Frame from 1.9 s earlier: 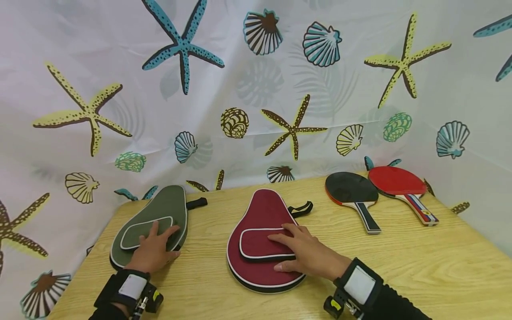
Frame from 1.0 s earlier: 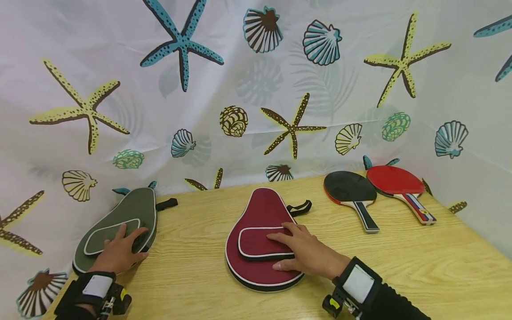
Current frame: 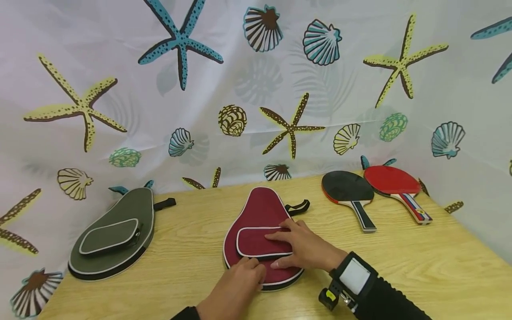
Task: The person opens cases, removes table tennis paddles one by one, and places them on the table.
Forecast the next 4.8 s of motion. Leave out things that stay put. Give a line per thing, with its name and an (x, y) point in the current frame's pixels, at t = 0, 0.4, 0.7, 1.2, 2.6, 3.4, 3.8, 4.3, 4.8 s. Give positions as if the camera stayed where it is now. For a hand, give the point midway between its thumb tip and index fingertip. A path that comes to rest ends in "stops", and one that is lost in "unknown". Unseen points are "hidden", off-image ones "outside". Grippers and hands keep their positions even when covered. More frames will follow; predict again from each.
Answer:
left hand: (261, 279) (242, 271) (230, 262) (229, 254) (234, 266) (235, 269) (231, 267) (225, 263) (225, 262)
right hand: (270, 245) (267, 248) (265, 250) (262, 252) (249, 246) (248, 245) (245, 245) (247, 245) (251, 249)

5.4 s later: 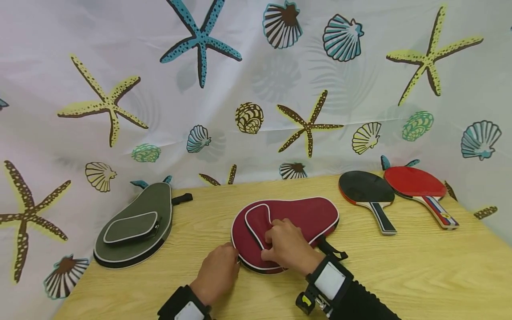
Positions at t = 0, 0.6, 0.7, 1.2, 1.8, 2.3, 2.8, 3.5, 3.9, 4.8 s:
maroon paddle case: (280, 231) (276, 234) (276, 234) (278, 235) (277, 236) (276, 237) (277, 236) (278, 236) (278, 238) (277, 242)
right hand: (271, 249) (281, 251) (284, 251) (274, 246) (273, 245) (283, 245) (266, 242) (258, 240) (262, 243) (274, 251)

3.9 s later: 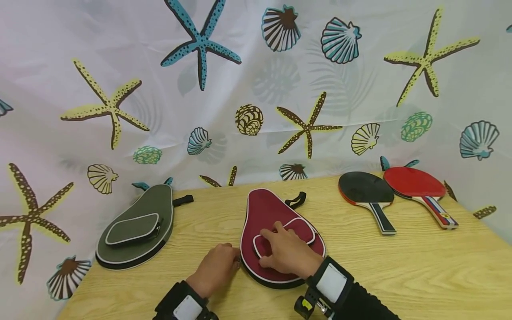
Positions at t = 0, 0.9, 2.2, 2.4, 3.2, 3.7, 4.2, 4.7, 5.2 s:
maroon paddle case: (278, 238) (278, 242) (279, 236) (279, 233) (280, 225) (280, 222) stops
left hand: (242, 259) (243, 257) (248, 251) (246, 251) (245, 255) (250, 259) (252, 263) (261, 265) (256, 267)
right hand: (262, 243) (274, 251) (281, 236) (284, 235) (293, 222) (295, 214) (291, 211) (269, 223) (272, 226)

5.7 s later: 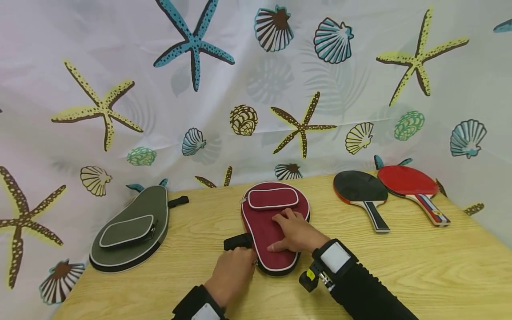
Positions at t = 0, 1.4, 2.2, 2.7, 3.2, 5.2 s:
maroon paddle case: (275, 225) (273, 221) (244, 230) stops
red paddle with black handle: hidden (288, 217) (278, 214) (278, 214) (297, 206) (479, 266)
left hand: (255, 260) (273, 221) (228, 238) (244, 248) stops
right hand: (272, 230) (296, 209) (280, 230) (282, 229) (306, 220) (410, 252)

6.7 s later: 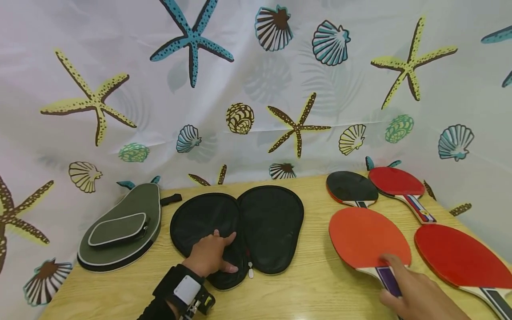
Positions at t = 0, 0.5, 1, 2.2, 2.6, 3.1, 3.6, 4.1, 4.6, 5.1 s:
maroon paddle case: (238, 232) (238, 232) (238, 232) (240, 231) (241, 232) (249, 227) (268, 217) (271, 222) stops
orange-red paddle with purple handle: (374, 250) (387, 259) (401, 269) stops

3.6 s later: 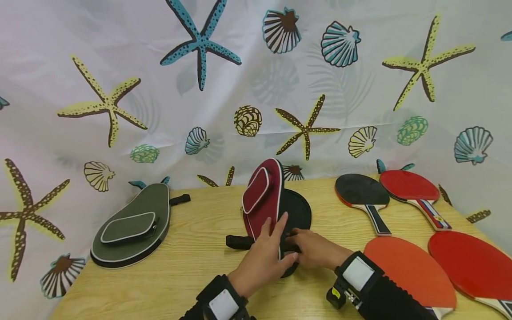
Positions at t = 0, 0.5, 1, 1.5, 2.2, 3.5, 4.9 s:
maroon paddle case: (274, 220) (277, 225) (276, 226) (277, 226) (285, 237) (275, 244) (278, 247)
left hand: (290, 229) (299, 241) (285, 259) (277, 261) (253, 256) (258, 255) (269, 254)
right hand: (285, 247) (307, 235) (298, 232) (297, 238) (282, 259) (285, 244) (277, 259)

